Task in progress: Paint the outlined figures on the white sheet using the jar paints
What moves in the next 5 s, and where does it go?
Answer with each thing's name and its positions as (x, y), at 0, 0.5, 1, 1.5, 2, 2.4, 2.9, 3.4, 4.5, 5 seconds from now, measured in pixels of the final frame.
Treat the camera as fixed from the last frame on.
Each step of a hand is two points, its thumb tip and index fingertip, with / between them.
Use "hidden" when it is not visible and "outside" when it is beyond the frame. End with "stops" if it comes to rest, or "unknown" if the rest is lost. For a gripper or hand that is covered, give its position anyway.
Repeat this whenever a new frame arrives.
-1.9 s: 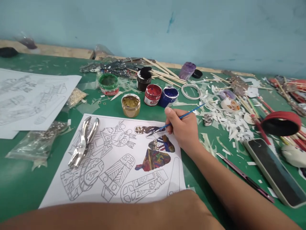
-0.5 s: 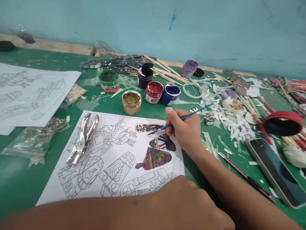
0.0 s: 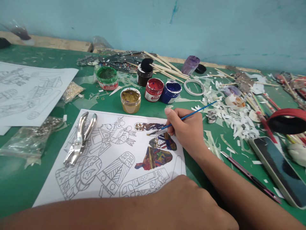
blue-handled paintbrush: (182, 119) (186, 118) (186, 120) (185, 122) (189, 123) (188, 125) (195, 125) (192, 123) (196, 125) (200, 124)
right hand: (165, 108)/(169, 127) (170, 105)/(172, 125) (167, 107)/(171, 127) (163, 111)/(171, 132) (167, 112)/(174, 132) (164, 115)/(173, 134) (172, 111)/(175, 132) (167, 113)/(174, 134) (170, 114)/(180, 136) (173, 113)/(184, 136)

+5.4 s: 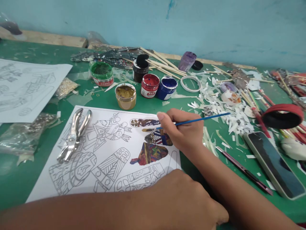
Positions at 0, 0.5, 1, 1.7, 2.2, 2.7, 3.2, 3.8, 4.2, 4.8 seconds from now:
blue-handled paintbrush: (186, 122) (191, 121) (187, 123) (195, 121) (192, 122) (243, 120) (246, 223) (249, 228) outside hidden
small white paper scrap: hidden hidden hidden hidden hidden hidden hidden (204, 107) (174, 121) (141, 128)
left hand: outside/(200, 223) outside/(200, 223) outside/(200, 225) outside/(201, 223) outside/(199, 222) (204, 221)/(202, 225) outside/(243, 208) unknown
right hand: (160, 112)/(175, 133) (161, 111)/(177, 133) (162, 113)/(179, 133) (167, 110)/(183, 132) (165, 112)/(183, 132) (204, 101)/(197, 124) (220, 207)/outside (209, 105)/(207, 107) (172, 116)/(172, 120) (142, 131)/(141, 129)

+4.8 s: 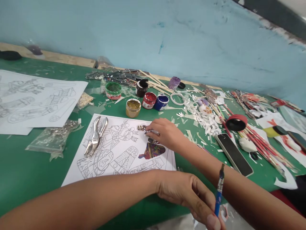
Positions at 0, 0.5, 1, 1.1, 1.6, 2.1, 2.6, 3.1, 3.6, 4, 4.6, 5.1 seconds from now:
blue-handled paintbrush: (217, 210) (212, 204) (219, 219) (223, 220) (220, 207) (222, 214) (221, 209) (221, 208) (222, 208) (220, 207) (220, 211) (218, 187)
small white paper scrap: (146, 131) (152, 128) (159, 126) (154, 129) (160, 126) (167, 123) (144, 131) (148, 128) (153, 128) (157, 127) (162, 126) hidden
left hand: outside/(214, 224) (203, 228)/(210, 220) outside outside (213, 229)/(214, 221) outside/(215, 225) outside/(213, 222) outside/(215, 222) (225, 224)/(215, 219) (225, 225)/(216, 220) outside/(221, 226) (219, 180)/(215, 180)
right hand: (147, 133)/(145, 132) (147, 133)/(148, 137) (160, 124)/(159, 124) (156, 127)/(153, 128) (149, 132)/(151, 138) (167, 120)/(167, 121) (146, 130)/(145, 133) (150, 125)/(148, 129) (150, 129)/(151, 133) (149, 130)/(150, 133) (163, 125)/(163, 127) (209, 166)/(210, 163)

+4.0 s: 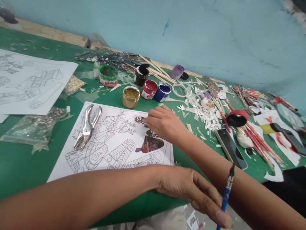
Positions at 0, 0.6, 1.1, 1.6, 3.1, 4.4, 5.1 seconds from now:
blue-handled paintbrush: (224, 207) (225, 212) (224, 188) (247, 160) (182, 120) (202, 162) (108, 223)
left hand: (231, 229)/(217, 218) outside/(223, 227) (229, 181)/(219, 178) (224, 162)/(202, 167) (226, 175)/(204, 191) outside unknown
right hand: (147, 122)/(149, 126) (163, 118)/(162, 119) (211, 163)/(215, 160) (262, 160)/(241, 151) (179, 107)/(170, 125) (193, 146)/(182, 143) (212, 187)/(211, 182)

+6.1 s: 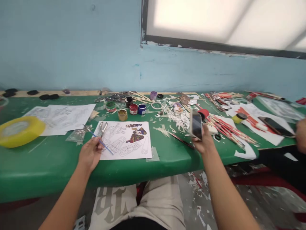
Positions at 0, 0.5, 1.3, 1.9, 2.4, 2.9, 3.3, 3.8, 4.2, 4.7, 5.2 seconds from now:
blue-handled paintbrush: (99, 140) (100, 137) (100, 138) (100, 140) (98, 139) (97, 140) (129, 146) (79, 129) (63, 132) (21, 139) (69, 112)
smartphone in a pale case: (197, 126) (184, 123) (191, 130) (189, 132) stops
left hand: (103, 137)/(100, 140) (103, 136)/(101, 139) (102, 135)/(100, 139) (101, 137)/(100, 140) (99, 137)/(98, 141) (100, 137)/(101, 143) (127, 144)/(134, 147) (188, 192)/(187, 199) (188, 198)/(185, 190) (167, 169)/(159, 186) (167, 161)/(181, 169)
right hand: (203, 120)/(197, 126) (179, 129)/(186, 120) (195, 127)/(195, 129) (198, 128)/(199, 127) outside (139, 185)/(131, 175) (129, 150)/(120, 151) (95, 119)/(87, 136) (81, 121)/(70, 142) (47, 125)/(32, 148) (77, 96)/(74, 111)

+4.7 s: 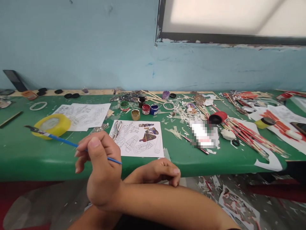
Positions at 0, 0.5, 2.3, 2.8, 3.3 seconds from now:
blue-handled paintbrush: (76, 146) (103, 121) hidden hidden (234, 102)
left hand: (184, 175)/(174, 187) (182, 166)/(197, 176) (225, 167)/(244, 171) (233, 185)/(234, 192) (245, 204)/(249, 207)
right hand: (93, 136)/(80, 151) (110, 109)/(105, 118) unknown

